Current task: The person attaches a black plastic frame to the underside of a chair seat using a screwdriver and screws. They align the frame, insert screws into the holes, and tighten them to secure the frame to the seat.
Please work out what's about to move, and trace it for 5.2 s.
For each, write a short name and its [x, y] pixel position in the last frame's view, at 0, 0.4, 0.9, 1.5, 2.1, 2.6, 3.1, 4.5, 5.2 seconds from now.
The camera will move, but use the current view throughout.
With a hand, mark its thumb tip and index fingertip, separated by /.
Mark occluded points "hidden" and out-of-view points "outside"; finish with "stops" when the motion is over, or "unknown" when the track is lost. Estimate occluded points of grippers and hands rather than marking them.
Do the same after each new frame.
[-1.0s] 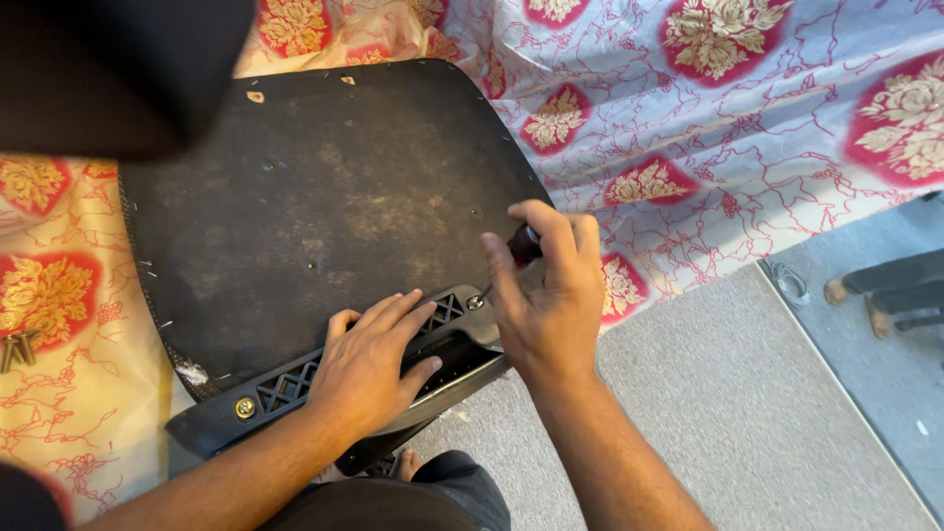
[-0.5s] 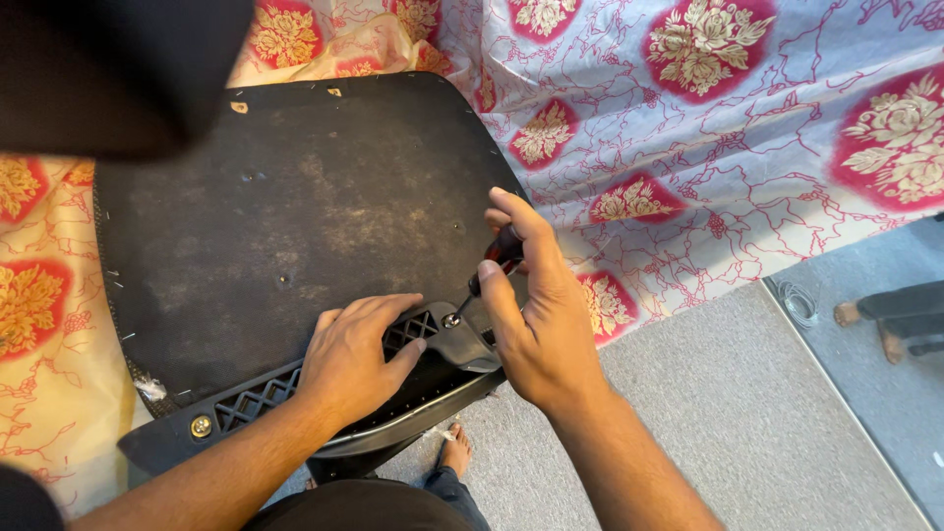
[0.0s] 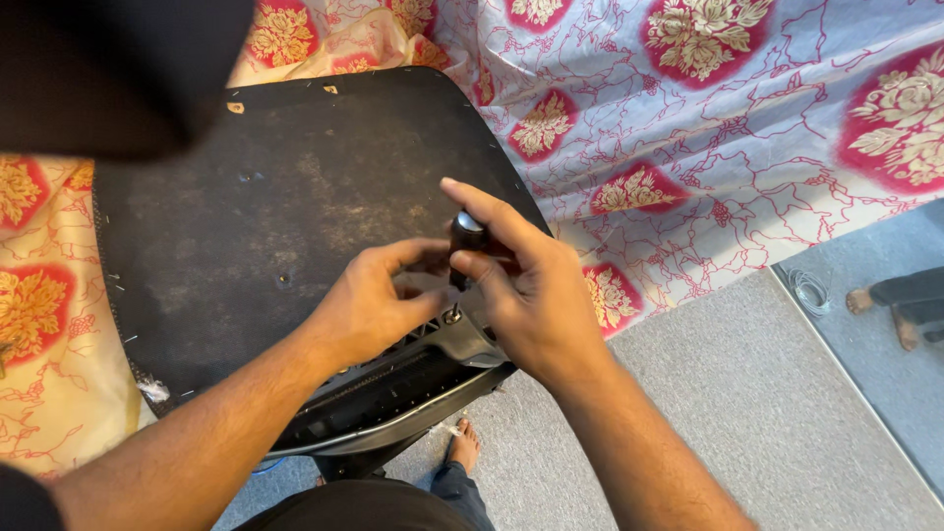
black and red screwdriver: [465, 257] [471, 247] [489, 245] [487, 244] [499, 253] [496, 249] [487, 254] [497, 260] [481, 263]
left hand: [446, 298]/[459, 255] [480, 283]/[488, 260] [472, 286]/[479, 269] [480, 278]/[492, 257] [490, 290]/[500, 275] [488, 287]/[500, 266] [482, 301]/[493, 280] [486, 306]/[488, 286] [389, 406]/[382, 367]
right hand: [450, 262]/[456, 184] [458, 246]/[455, 196] [440, 195]/[446, 204] [468, 234]/[488, 192] [477, 255]/[503, 206] [489, 256]/[496, 197] [473, 263]/[485, 197] [489, 258]/[491, 219] [460, 275]/[461, 254]

